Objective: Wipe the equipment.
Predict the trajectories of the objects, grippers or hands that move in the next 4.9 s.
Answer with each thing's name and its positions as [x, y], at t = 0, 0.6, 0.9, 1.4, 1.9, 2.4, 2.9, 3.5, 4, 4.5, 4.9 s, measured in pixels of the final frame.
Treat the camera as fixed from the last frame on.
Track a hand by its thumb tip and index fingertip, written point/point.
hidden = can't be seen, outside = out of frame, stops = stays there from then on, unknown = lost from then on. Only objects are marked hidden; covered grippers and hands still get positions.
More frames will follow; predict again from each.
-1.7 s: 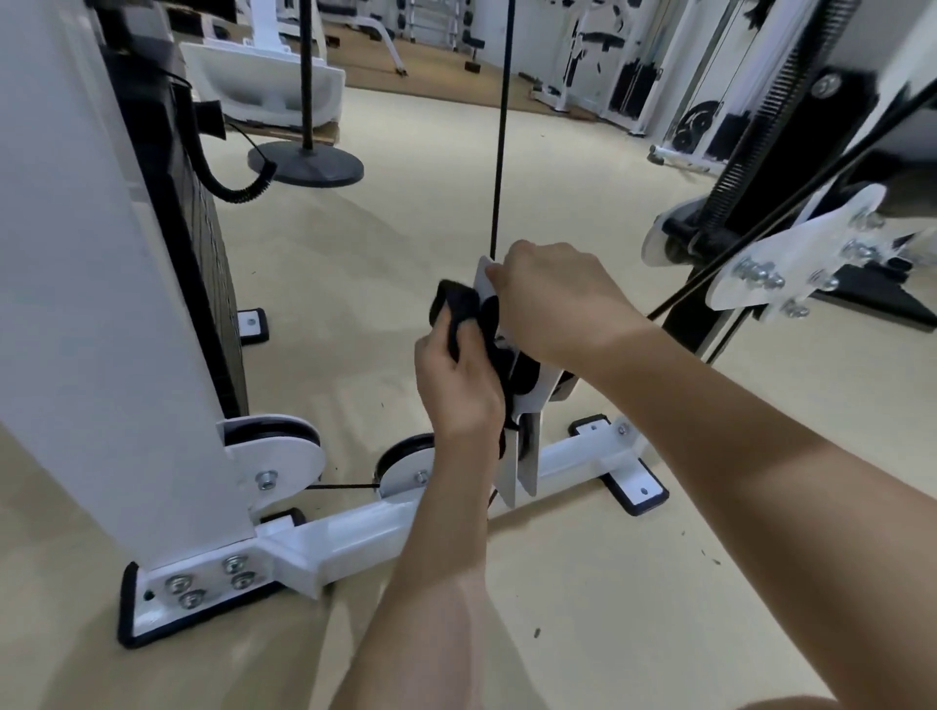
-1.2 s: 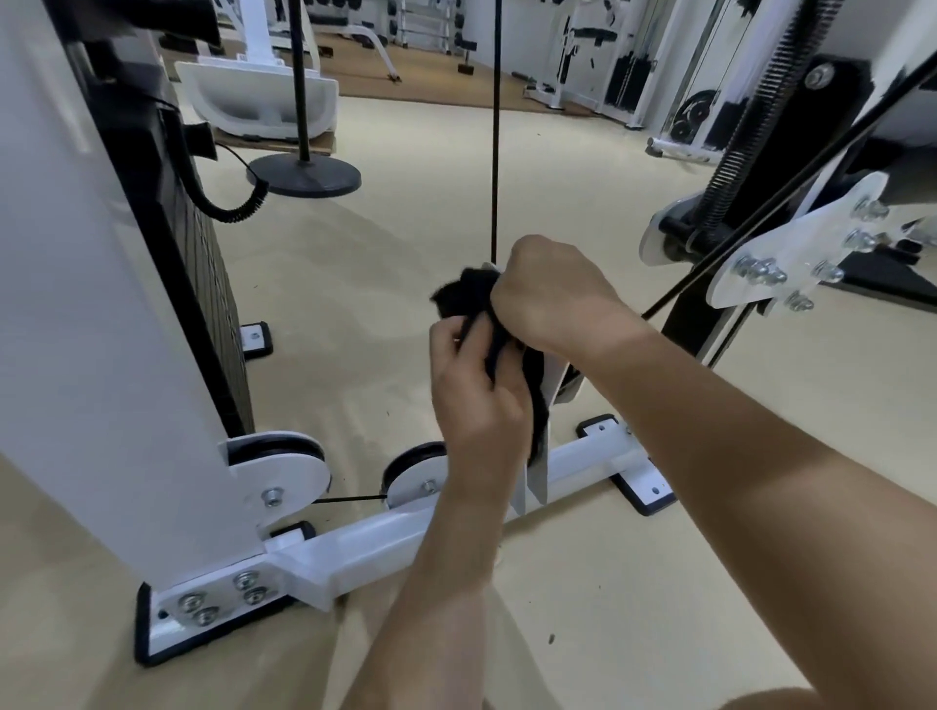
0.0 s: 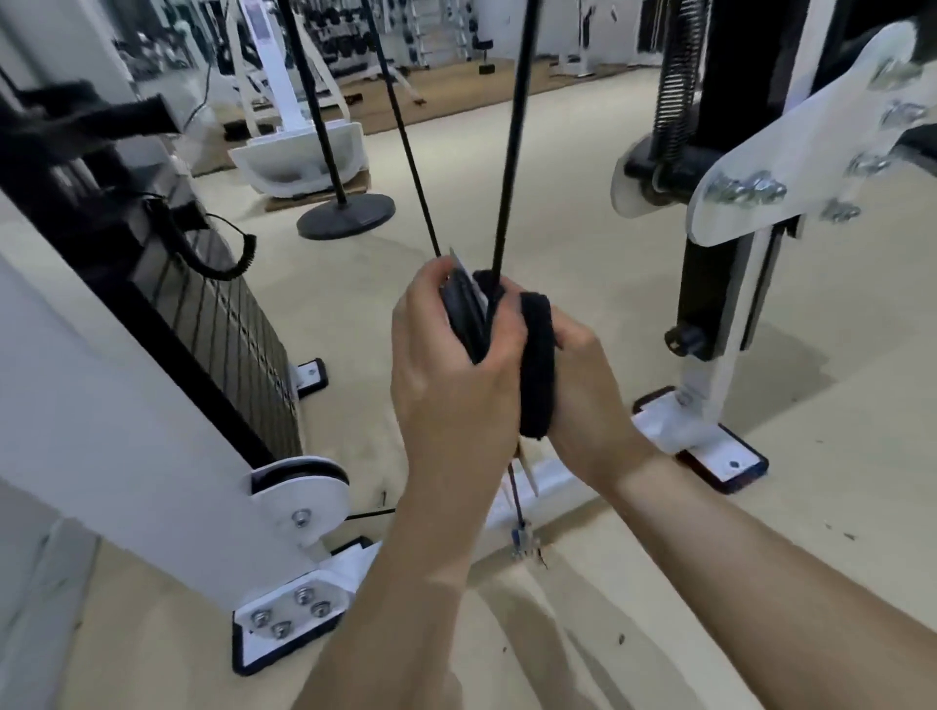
black cleaning cloth: [533, 359] [514, 316] [554, 323] [509, 431] [547, 466] [530, 492] [540, 470] [636, 451] [637, 454] [691, 432] [710, 408]
left hand: [512, 293]/[465, 259] [525, 359]/[489, 290] [517, 356]/[488, 285] [508, 352]/[457, 281] [521, 410]/[459, 344] [514, 491]/[518, 471] [591, 597]/[595, 534] [596, 495]/[584, 444] [626, 454]/[628, 433] [669, 423]/[672, 393] [670, 383]/[686, 373]
right hand: [508, 304]/[464, 293] [500, 298]/[481, 276] [568, 296]/[556, 271] [525, 431]/[494, 398] [555, 464]/[525, 433] [535, 491]/[509, 452] [544, 486]/[522, 465] [652, 472]/[631, 444] [647, 463]/[633, 436] [717, 451]/[696, 443] [741, 372]/[733, 373]

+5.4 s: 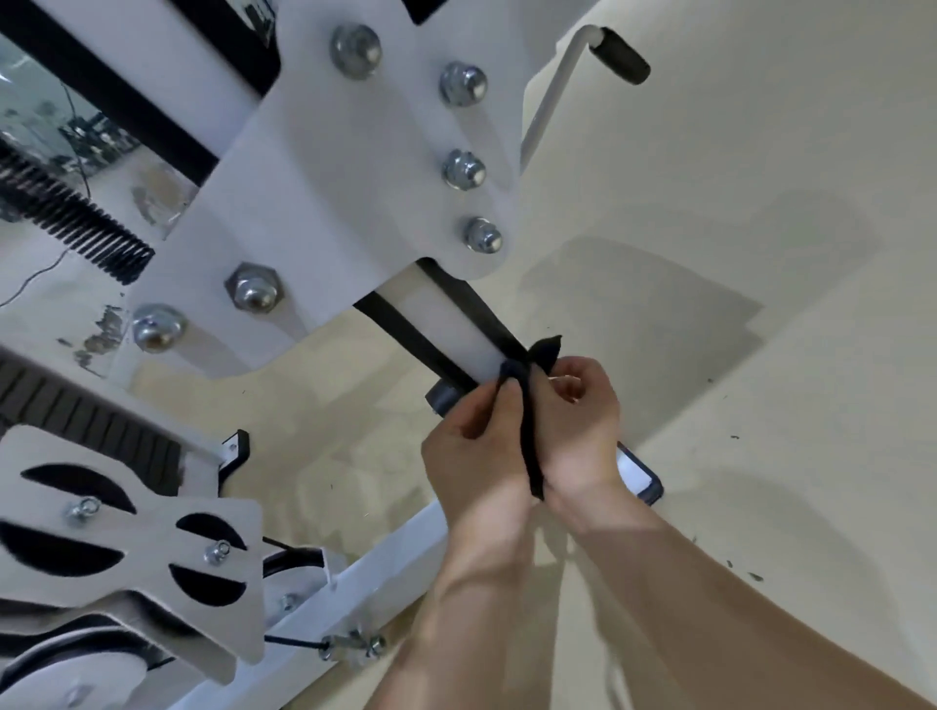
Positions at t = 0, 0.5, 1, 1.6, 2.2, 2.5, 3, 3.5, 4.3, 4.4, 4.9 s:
black cleaning cloth: [527, 403] [502, 477] [377, 265] [91, 220] [198, 284] [170, 395] [163, 350] [172, 355] [115, 169] [200, 123] [328, 275]
left hand: [511, 384]/[527, 377] [435, 403]/[482, 331] [246, 345]/[221, 273] [10, 274]/[65, 258] [166, 304]/[156, 294] [81, 476]/[126, 459] [119, 253]/[123, 239] [144, 364]/[131, 316] [128, 166]/outside [191, 227]/[139, 74] [178, 313]/[208, 245]
right hand: [531, 366]/[538, 376] [484, 389]/[474, 352] [475, 366]/[400, 309] [160, 321]/[91, 294] [243, 347]/[242, 337] [187, 432]/[212, 432] [154, 212]/[144, 196] [179, 145]/[169, 165] [36, 81]/[100, 68] [196, 35]/outside [382, 249]/[366, 212]

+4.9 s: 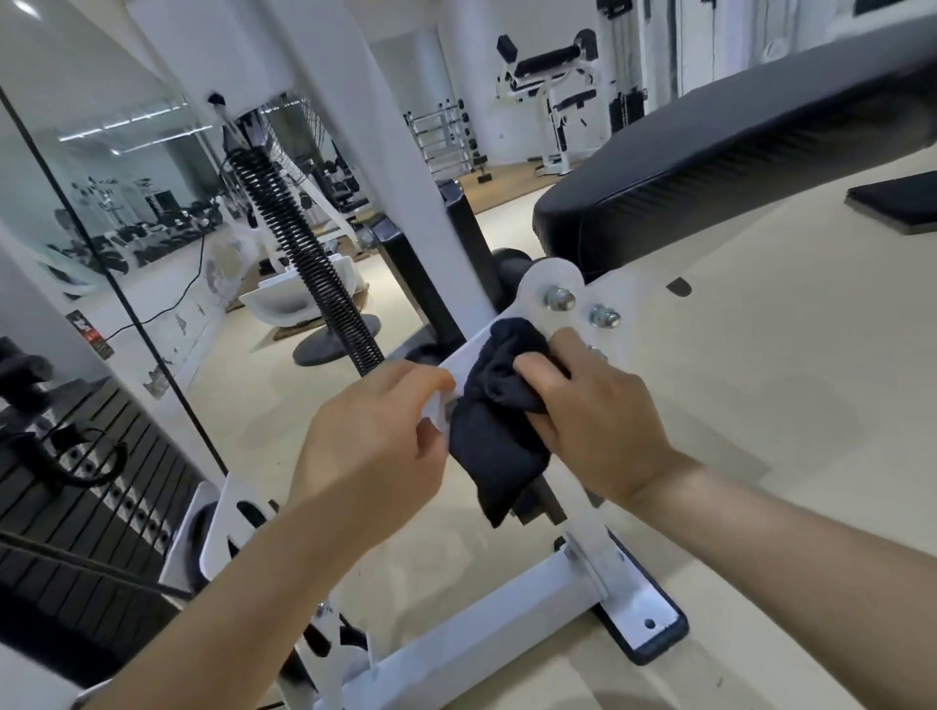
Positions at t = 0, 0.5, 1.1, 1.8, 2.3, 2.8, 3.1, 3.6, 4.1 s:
black cleaning cloth: [498, 410] [536, 370] [546, 289] [560, 403] [623, 326] [635, 345] [655, 295] [543, 276] [478, 243]
left hand: [420, 423]/[454, 388] [444, 435]/[478, 388] [455, 443]/[489, 383] [496, 455]/[497, 467] [598, 408]/[592, 390] [575, 363]/[582, 318] [555, 324]/[553, 265] [474, 395]/[482, 316] [395, 319]/[395, 295]
right hand: [534, 399]/[533, 378] [548, 363]/[549, 340] [578, 330]/[568, 293] [561, 459]/[545, 444] [633, 314]/[623, 291] [626, 380]/[615, 323] [603, 306]/[573, 257] [565, 281]/[539, 267] [496, 300]/[436, 264]

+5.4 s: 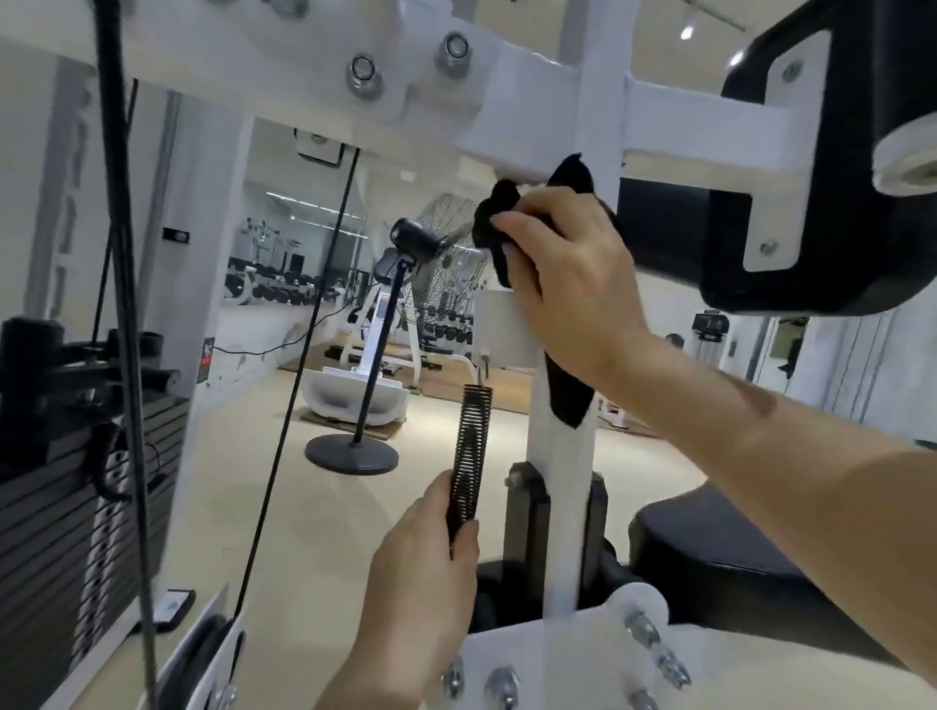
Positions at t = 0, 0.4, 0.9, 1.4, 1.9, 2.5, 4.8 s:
black cleaning cloth: [549, 263] [549, 334] [540, 343] [591, 316] [605, 293] [592, 416] [589, 63]
left hand: [468, 511]/[472, 464] [436, 541]/[460, 465] [447, 512]/[499, 409] [589, 362]/[595, 286] [554, 327]/[619, 280] [564, 388]/[594, 376] [498, 93]/[522, 22]
right hand: [511, 247]/[501, 234] [535, 368]/[511, 332] [543, 389]/[507, 334] [542, 386]/[642, 276] [553, 466]/[600, 387] [538, 475]/[636, 372] [530, 104]/[555, 19]

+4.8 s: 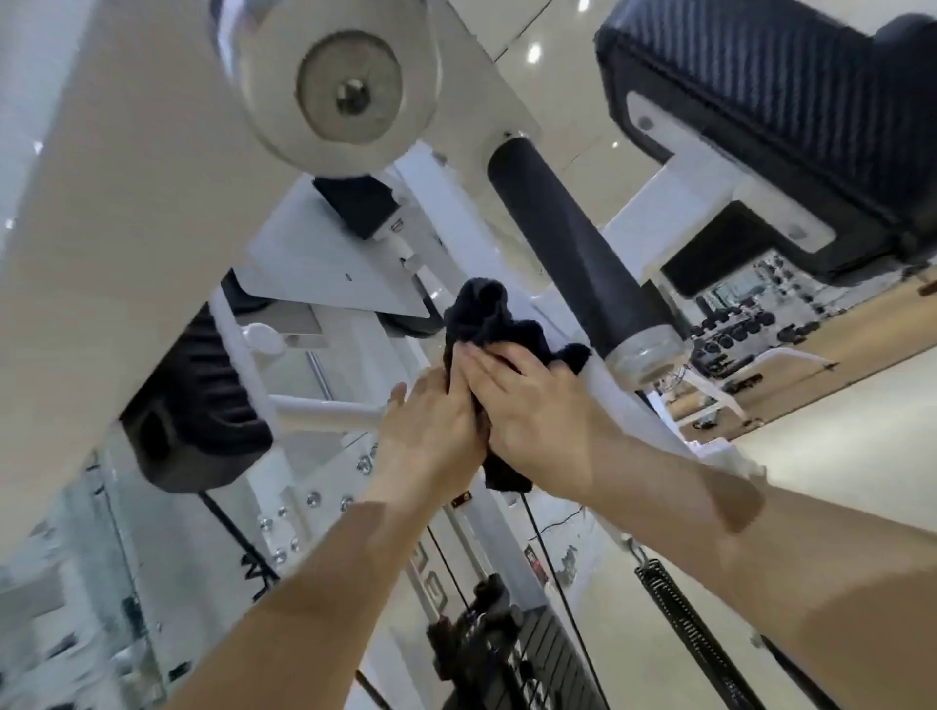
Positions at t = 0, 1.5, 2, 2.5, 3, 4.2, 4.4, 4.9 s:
black cleaning cloth: [495, 351] [249, 646] [298, 512] [310, 494] [319, 526] [299, 499] [371, 475] [330, 389]
left hand: [476, 402]/[461, 343] [225, 689]/[245, 642] [266, 615]/[241, 550] [290, 475]/[316, 473] [285, 482]/[291, 506] [287, 486]/[298, 499] [287, 486]/[306, 492] [289, 488]/[306, 499]
right hand: [483, 416]/[460, 359] outside/[255, 640] [313, 554]/[294, 490] [314, 515]/[306, 463] [314, 507]/[312, 483] [295, 493]/[285, 470] [355, 460]/[366, 432] [337, 406]/[321, 362]

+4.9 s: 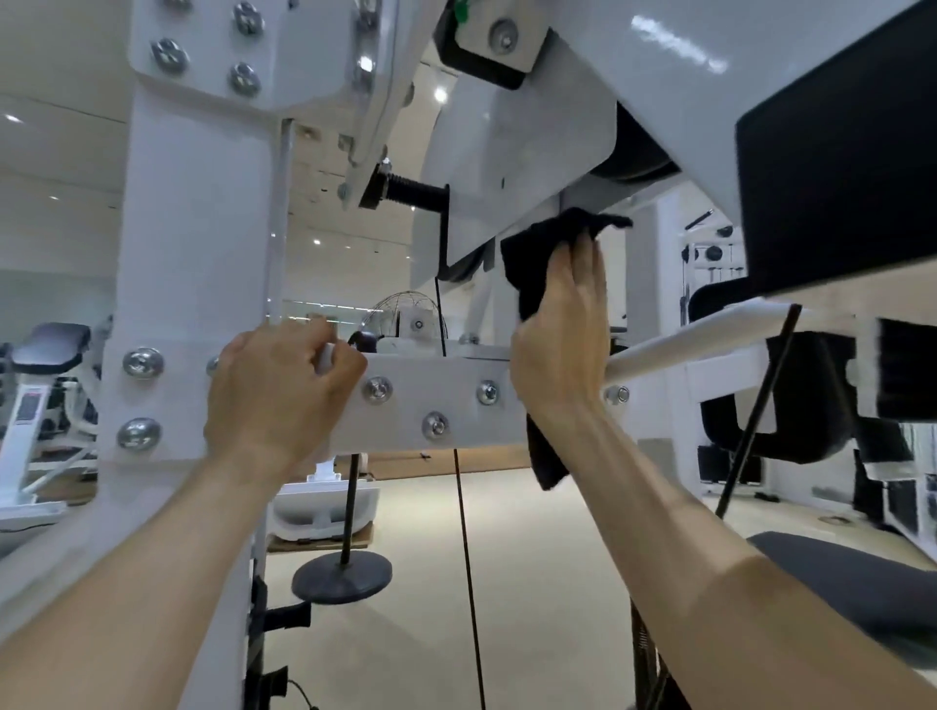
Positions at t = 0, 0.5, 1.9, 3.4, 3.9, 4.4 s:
black cleaning cloth: [539, 293] [540, 249] [468, 515] [503, 443] [548, 509] [628, 631]
left hand: [334, 346]/[322, 371] [338, 344]/[327, 370] [329, 334]/[324, 365] [403, 441]/[412, 361] unknown
right hand: [554, 320]/[551, 260] [507, 284]/[520, 232] [479, 460]/[471, 424] [533, 418]/[526, 364] unknown

